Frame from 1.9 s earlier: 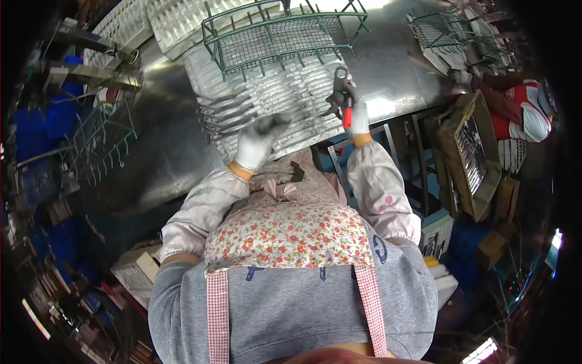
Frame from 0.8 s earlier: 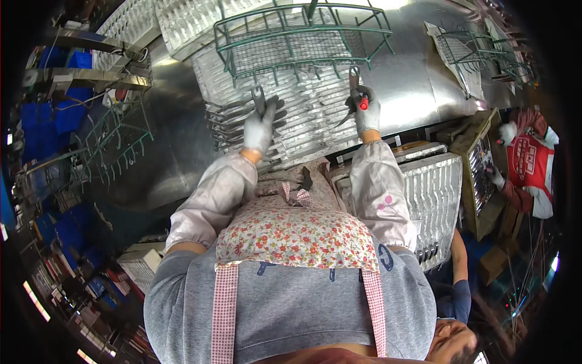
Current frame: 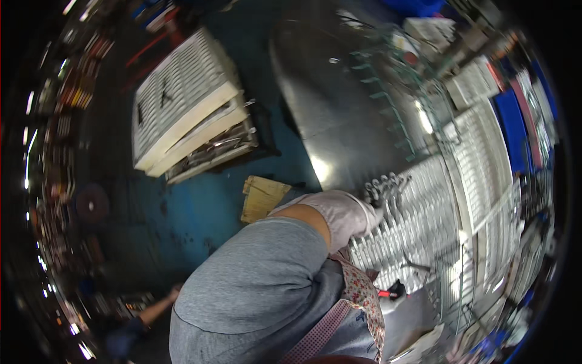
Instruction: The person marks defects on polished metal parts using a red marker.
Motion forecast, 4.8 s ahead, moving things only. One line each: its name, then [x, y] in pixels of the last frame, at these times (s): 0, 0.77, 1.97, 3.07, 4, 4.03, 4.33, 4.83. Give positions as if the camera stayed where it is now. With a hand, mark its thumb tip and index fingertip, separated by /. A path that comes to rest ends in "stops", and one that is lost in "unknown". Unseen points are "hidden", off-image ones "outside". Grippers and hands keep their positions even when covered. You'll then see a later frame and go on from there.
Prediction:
red marker: [389, 294] [428, 292] [425, 293] [403, 301] [404, 303] [405, 305] [411, 304] [376, 294]
bunch of Y-shaped metal parts: [387, 189] [398, 190] [389, 192] [445, 270] hidden hidden hidden hidden
left hand: [373, 215]/[372, 212] [387, 209]/[387, 206] [378, 201]/[381, 198] [437, 264]/[428, 258] [443, 281]/[440, 274] [444, 282]/[440, 275] [406, 220]/[409, 216] [394, 195]/[395, 192]
right hand: [402, 282]/[408, 281] [431, 290]/[440, 296] [424, 287]/[431, 294] [403, 302]/[412, 302] [402, 303]/[414, 302] [403, 304]/[415, 304] [415, 301]/[422, 302] [382, 288]/[389, 289]

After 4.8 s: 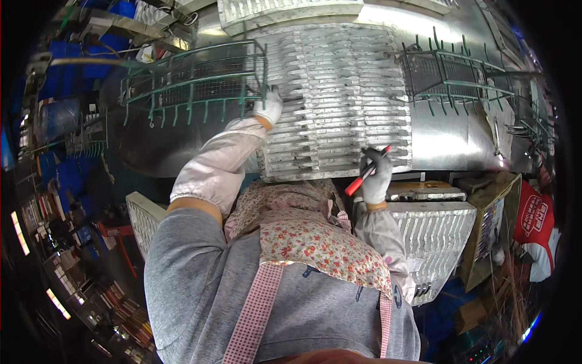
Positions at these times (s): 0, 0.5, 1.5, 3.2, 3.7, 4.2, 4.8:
red marker: [367, 171] [332, 170] [313, 126] [350, 96] [357, 43] [375, 80] [390, 90]
white slotted foam tray: [332, 100] [332, 100] [332, 100] [282, 39] outside outside outside
Y-shaped metal part: hidden [271, 126] [247, 109] hidden [284, 64] stops
Y-shaped metal part: hidden [290, 126] [292, 107] hidden [334, 64] stops
left hand: [274, 100]/[273, 98] [278, 142]/[271, 138] [255, 115]/[258, 120] [247, 118]/[248, 116] [245, 77]/[251, 73] [259, 100]/[263, 96] [214, 200]/[220, 191]
right hand: [366, 159]/[369, 153] [317, 160]/[322, 147] [288, 110]/[288, 106] [342, 99]/[347, 97] [340, 48]/[340, 44] [329, 75]/[322, 72] [373, 87]/[373, 89]

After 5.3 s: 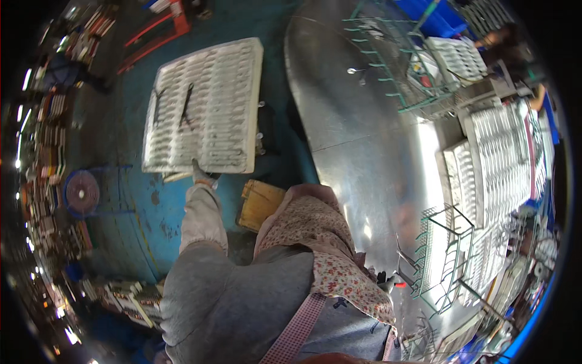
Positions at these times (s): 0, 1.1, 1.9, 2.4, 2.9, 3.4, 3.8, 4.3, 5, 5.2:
red marker: [398, 285] [385, 308] [253, 348] [217, 339] [233, 346] [232, 356] [251, 351] [277, 339] [291, 324] [283, 324]
foam tray with two dark parts: [205, 107] [310, 36] [360, 36] stops
foam tray with paper label: outside outside outside outside outside outside outside [299, 360] [305, 348] [305, 341]
left hand: [194, 156]/[206, 156] [344, 99]/[349, 105] [379, 251]/[374, 244] [353, 300]/[351, 289] [325, 298]/[318, 290] [318, 298]/[318, 292] [321, 292]/[319, 288] [332, 283]/[328, 276] [311, 287]/[311, 286] [315, 276]/[315, 270]
right hand: [397, 275]/[388, 272] [389, 300]/[387, 296] [254, 358]/[258, 357] [226, 341]/[222, 338] [240, 344]/[240, 342] [239, 350]/[240, 350] [257, 351]/[247, 347] [281, 341]/[271, 337] [292, 326]/[288, 323] [281, 323]/[283, 325]

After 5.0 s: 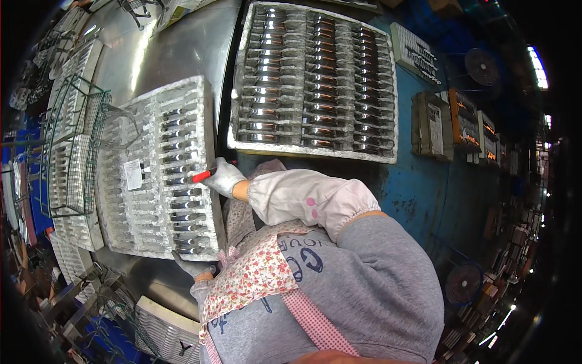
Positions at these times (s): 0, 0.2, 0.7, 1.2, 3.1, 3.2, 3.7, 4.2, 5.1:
red marker: [209, 173] [218, 184] [215, 187] [214, 180] [197, 203] [201, 207] [197, 209] [201, 238] [183, 253]
foam tray with paper label: [159, 173] [162, 186] [178, 227] [177, 239] stops
bunch of curved chrome handles: hidden hidden hidden hidden [214, 243] [219, 256] [211, 266] [196, 253] [192, 249]
left hand: [173, 251]/[180, 234] [170, 266]/[177, 250] [181, 291]/[186, 276] [180, 291]/[175, 292] [223, 246]/[217, 238] [218, 254]/[220, 242] [190, 267]/[194, 247] [172, 265]/[178, 244] [163, 265]/[171, 236]
right hand: [202, 181]/[219, 166] [219, 191]/[220, 177] [216, 190]/[209, 182] [217, 180]/[208, 179] [198, 206]/[191, 197] [201, 205]/[193, 198] [200, 214]/[192, 208] [202, 240]/[192, 236] [183, 250]/[171, 253]

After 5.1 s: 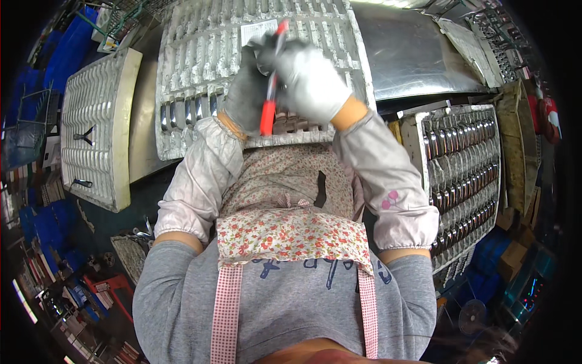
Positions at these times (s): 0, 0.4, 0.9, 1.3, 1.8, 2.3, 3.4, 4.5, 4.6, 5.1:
red marker: [273, 80] [308, 155] [313, 67] [367, 83] [323, 84] [347, 78] [303, 87] [232, 69] [230, 66] [268, 77]
bunch of curved chrome handles: [284, 96] [269, 60] [291, 78] [302, 86] [299, 101] [257, 97] [205, 96] [205, 78] [202, 76] [237, 82]
left hand: [245, 48]/[291, 58] [204, 10]/[299, 28] [248, 22]/[302, 44] [257, 29]/[320, 53] [260, 44]/[313, 63] [198, 61]/[266, 66] [152, 67]/[217, 61] [211, 108]/[221, 76] [208, 101]/[217, 73] [242, 109]/[250, 81]
right hand: [276, 81]/[270, 60] [296, 151]/[302, 148] [302, 73]/[311, 50] [340, 63]/[349, 52] [298, 82]/[314, 63] [337, 62]/[327, 55] [286, 77]/[285, 67] [215, 100]/[217, 54] [213, 99]/[213, 53] [243, 103]/[249, 61]

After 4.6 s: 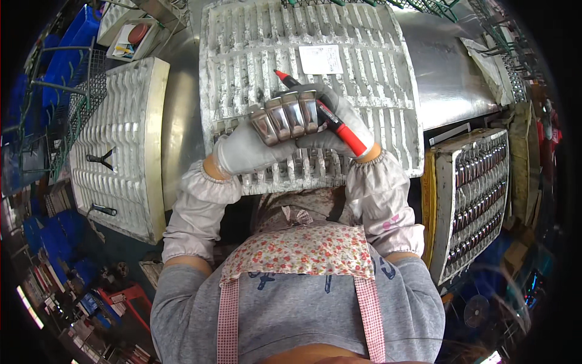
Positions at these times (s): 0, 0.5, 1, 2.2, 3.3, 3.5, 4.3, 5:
red marker: [320, 111] [357, 129] [407, 150] [400, 128] [405, 133] [406, 133] [411, 130] [442, 161]
bunch of curved chrome handles: [286, 116] [323, 128] [382, 146] [364, 123] [369, 129] [370, 134] [371, 140] [370, 139]
left hand: [295, 148]/[303, 116] [327, 157]/[336, 127] [379, 176]/[396, 157] [372, 150]/[379, 134] [378, 160]/[387, 133] [380, 161]/[387, 140] [374, 160]/[379, 140] [377, 158]/[387, 140]
right hand: [299, 146]/[297, 90] [331, 153]/[336, 106] [379, 173]/[393, 124] [372, 146]/[392, 104] [380, 154]/[390, 110] [380, 157]/[381, 119] [390, 127]/[392, 105] [419, 143]/[427, 136]

